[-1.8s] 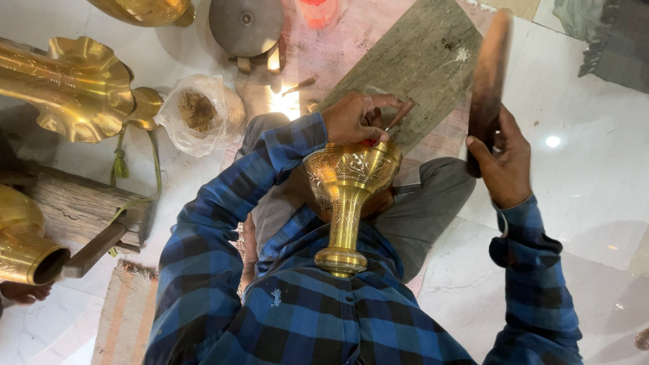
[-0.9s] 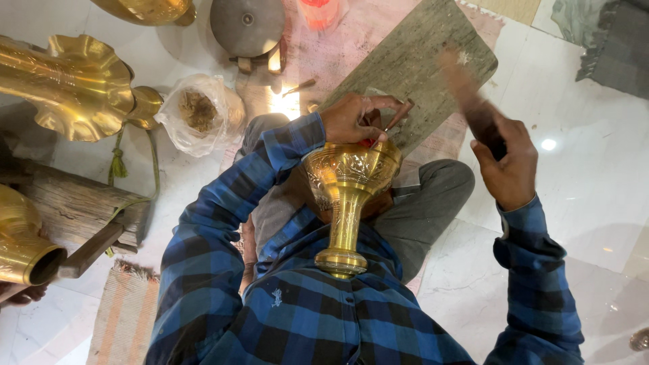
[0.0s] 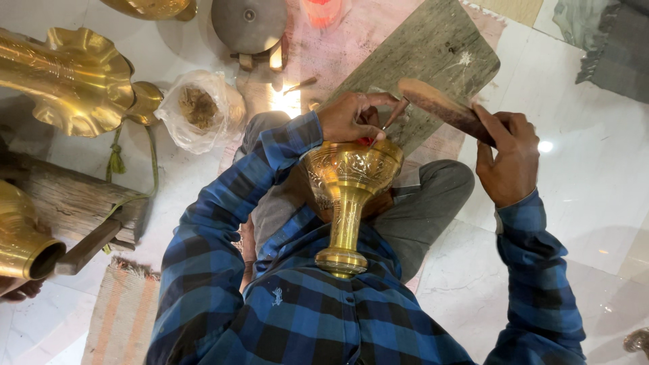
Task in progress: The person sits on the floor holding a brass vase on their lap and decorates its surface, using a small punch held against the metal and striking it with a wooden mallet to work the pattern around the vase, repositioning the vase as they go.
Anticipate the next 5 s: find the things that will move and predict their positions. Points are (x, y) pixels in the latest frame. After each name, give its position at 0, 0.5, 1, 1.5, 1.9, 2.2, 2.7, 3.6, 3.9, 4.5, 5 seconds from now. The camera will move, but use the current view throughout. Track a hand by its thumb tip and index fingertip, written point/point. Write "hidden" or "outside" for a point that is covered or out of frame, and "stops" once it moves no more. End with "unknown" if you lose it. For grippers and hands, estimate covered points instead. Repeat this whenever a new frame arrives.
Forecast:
wooden mallet stick: (452, 113) (453, 109) (453, 105) (457, 99) (445, 103) (450, 99) (446, 93) (427, 96) (425, 91) (455, 60) (442, 56)
small metal punch: (391, 119) (390, 117) (387, 116) (384, 117) (382, 115) (382, 115) (379, 115) (374, 115) (371, 113) (367, 115) (365, 115)
left hand: (383, 139)/(397, 99) (382, 138)/(395, 99) (378, 137)/(391, 98) (378, 137)/(393, 96) (375, 138)/(388, 97) (376, 138)/(390, 97) (373, 137)/(386, 96) (370, 136)/(382, 95) (367, 136)/(379, 94) (364, 135)/(376, 95) (362, 135)/(372, 95)
right hand: (483, 140)/(478, 106) (481, 136)/(479, 99) (477, 136)/(478, 98) (471, 136)/(477, 97) (473, 133)/(474, 96) (475, 132)/(476, 92) (473, 128)/(472, 86) (465, 126)/(448, 87) (466, 122)/(451, 82) (449, 113)/(467, 62) (444, 116)/(458, 67)

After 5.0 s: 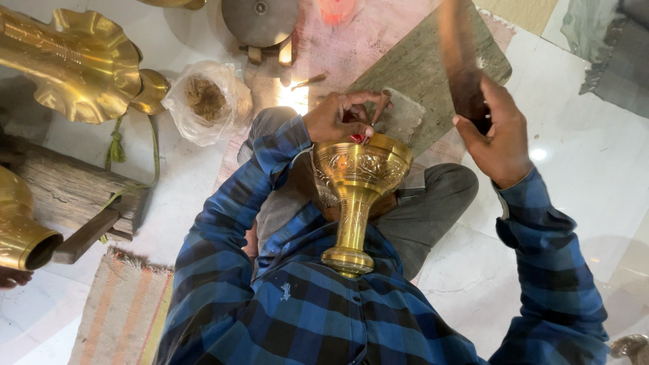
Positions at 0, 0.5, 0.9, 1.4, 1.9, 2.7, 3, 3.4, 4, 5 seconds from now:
wooden mallet stick: (461, 61) (455, 69) (447, 74) (436, 73) (434, 66) (430, 64) (414, 89) (421, 57) (416, 80) (411, 77)
small metal punch: (376, 116) (374, 115) (371, 115) (366, 117) (364, 116) (360, 116) (360, 117) (358, 116) (355, 117) (352, 117)
left hand: (372, 135)/(385, 95) (370, 136)/(383, 96) (366, 134)/(377, 96) (362, 133)/(374, 96) (359, 132)/(369, 94) (357, 132)/(365, 94) (357, 132)/(366, 97) (354, 131)/(364, 92) (353, 131)/(361, 92) (350, 132)/(358, 95)
right hand: (458, 121)/(478, 73) (460, 116)/(472, 72) (464, 112)/(470, 61) (454, 115)/(458, 65) (453, 109)/(457, 60) (443, 110)/(451, 59) (456, 112)/(429, 73) (445, 104)/(448, 55) (451, 109)/(427, 70) (451, 106)/(430, 66)

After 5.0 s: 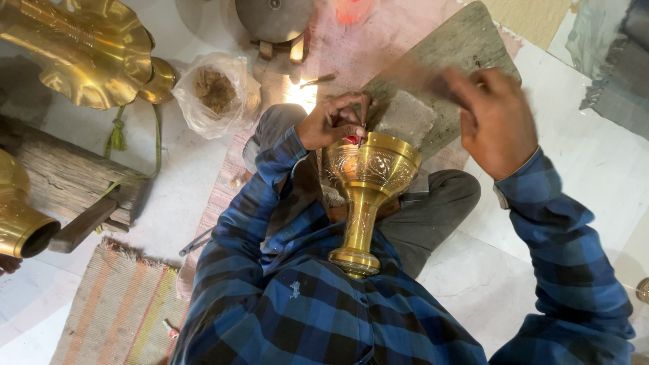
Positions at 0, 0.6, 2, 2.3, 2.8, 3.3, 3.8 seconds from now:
wooden mallet stick: (428, 82) (408, 89) (427, 53) (403, 91) (395, 88) (395, 77) (393, 65)
small metal punch: (363, 119) (360, 120) (356, 118) (354, 122) (352, 121) stops
left hand: (360, 133)/(370, 97) (358, 133)/(364, 91) (356, 132)/(362, 94) (355, 133)/(359, 95) (351, 132)/(353, 93) stops
right hand: (465, 113)/(448, 72) (462, 112)/(436, 76) (451, 100)/(453, 51) (458, 100)/(424, 76) (456, 102)/(422, 71) (451, 99)/(420, 66) (435, 95)/(416, 55)

